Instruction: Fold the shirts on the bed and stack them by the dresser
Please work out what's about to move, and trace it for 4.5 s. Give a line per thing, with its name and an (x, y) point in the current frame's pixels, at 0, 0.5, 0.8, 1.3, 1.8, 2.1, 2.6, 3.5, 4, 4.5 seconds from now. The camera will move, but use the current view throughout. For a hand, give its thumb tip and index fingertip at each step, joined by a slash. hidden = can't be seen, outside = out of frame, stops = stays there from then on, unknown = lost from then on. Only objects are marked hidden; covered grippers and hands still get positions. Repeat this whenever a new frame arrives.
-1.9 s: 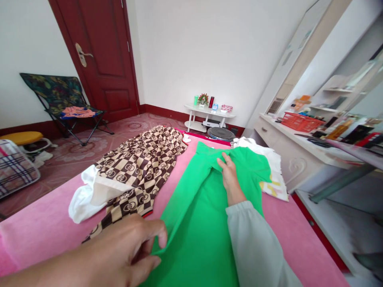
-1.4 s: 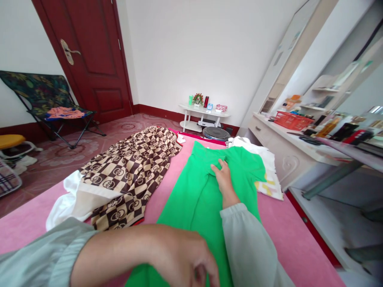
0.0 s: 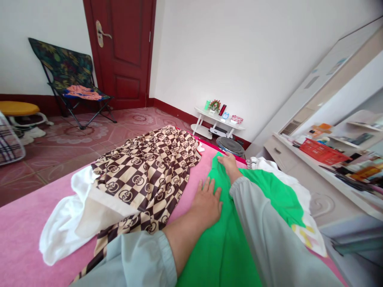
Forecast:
green shirt: (223, 231) (225, 230) (228, 237) (218, 262) outside outside outside (258, 279) outside (228, 272)
left hand: (224, 202)/(221, 188) (224, 202)/(220, 187) (223, 202)/(220, 187) (217, 204)/(221, 189) outside unknown
right hand: (218, 157)/(224, 150) (219, 158)/(220, 152) (232, 181)/(231, 174) (244, 213)/(240, 198) (242, 223)/(233, 217) (242, 226)/(230, 214) (246, 218)/(236, 207) outside unknown

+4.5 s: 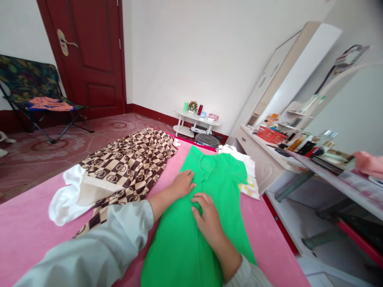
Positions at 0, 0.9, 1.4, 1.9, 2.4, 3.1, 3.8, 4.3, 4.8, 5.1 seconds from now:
green shirt: (193, 217) (199, 205) (201, 204) (207, 204) (203, 205) (198, 213) (199, 206) (200, 202) (197, 199) (200, 202)
right hand: (194, 207)/(191, 201) (206, 166)/(205, 161) (218, 164)/(217, 160) (241, 171)/(244, 174) (222, 152)/(225, 152) (227, 215)/(225, 208) (209, 167)/(210, 162) (213, 155)/(214, 150) unknown

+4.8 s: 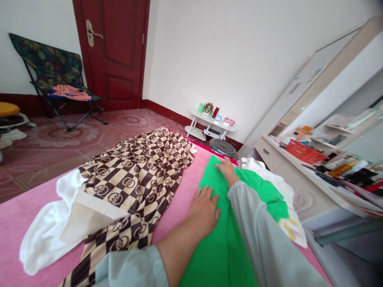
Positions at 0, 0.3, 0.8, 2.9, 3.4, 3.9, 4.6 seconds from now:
green shirt: (221, 235) (222, 236) (223, 238) (227, 238) (228, 240) (227, 238) (225, 239)

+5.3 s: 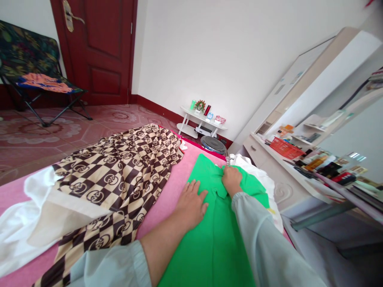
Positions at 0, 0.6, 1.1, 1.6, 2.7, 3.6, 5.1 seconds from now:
green shirt: (213, 228) (213, 228) (213, 231) (217, 229) (220, 235) (214, 267) (194, 245)
left hand: (208, 203)/(207, 191) (208, 204)/(207, 192) (208, 204)/(207, 191) (209, 204)/(208, 191) (208, 203)/(207, 190) (210, 192)/(206, 179) (211, 182)/(207, 170)
right hand: (229, 172)/(227, 170) (223, 174)/(220, 170) (211, 173)/(215, 171) (226, 177)/(229, 172) unknown

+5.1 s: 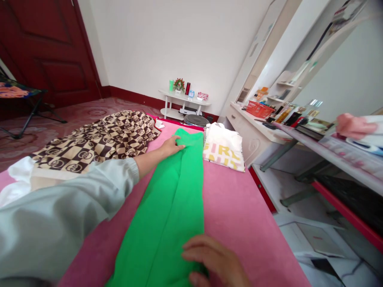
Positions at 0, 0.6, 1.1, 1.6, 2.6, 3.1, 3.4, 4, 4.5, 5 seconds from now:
green shirt: (177, 195) (175, 197) (169, 197) (174, 206) (184, 183) (186, 182) (186, 182) (183, 181) (182, 181) (178, 187)
left hand: (184, 148)/(180, 140) (170, 227)/(180, 233) (180, 222)/(207, 224) (178, 232)/(189, 196) (178, 180)/(184, 176) (178, 180)/(184, 176) (178, 180)/(184, 176) (177, 180)/(184, 177) (177, 179)/(184, 176) (168, 169)/(175, 162)

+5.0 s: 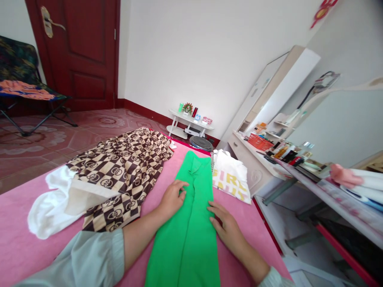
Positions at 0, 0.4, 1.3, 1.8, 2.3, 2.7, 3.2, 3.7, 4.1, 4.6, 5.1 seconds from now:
left hand: (183, 192)/(190, 185) (191, 175)/(190, 165) (187, 174)/(187, 175) (191, 171)/(187, 173) (189, 172)/(186, 176) (188, 172)/(186, 176) (191, 173)/(188, 176) (190, 174)/(192, 172) (193, 175)/(194, 174) (195, 174)/(193, 178) (190, 175)/(193, 175)
right hand: (212, 216)/(206, 207) (203, 172)/(201, 166) (197, 167)/(197, 165) (196, 166)/(196, 166) (204, 161)/(204, 161) (199, 165)/(197, 161) (197, 164)/(194, 160) (200, 162)/(195, 161) (200, 162)/(197, 159) (197, 158)/(196, 157) (197, 184)/(198, 172)

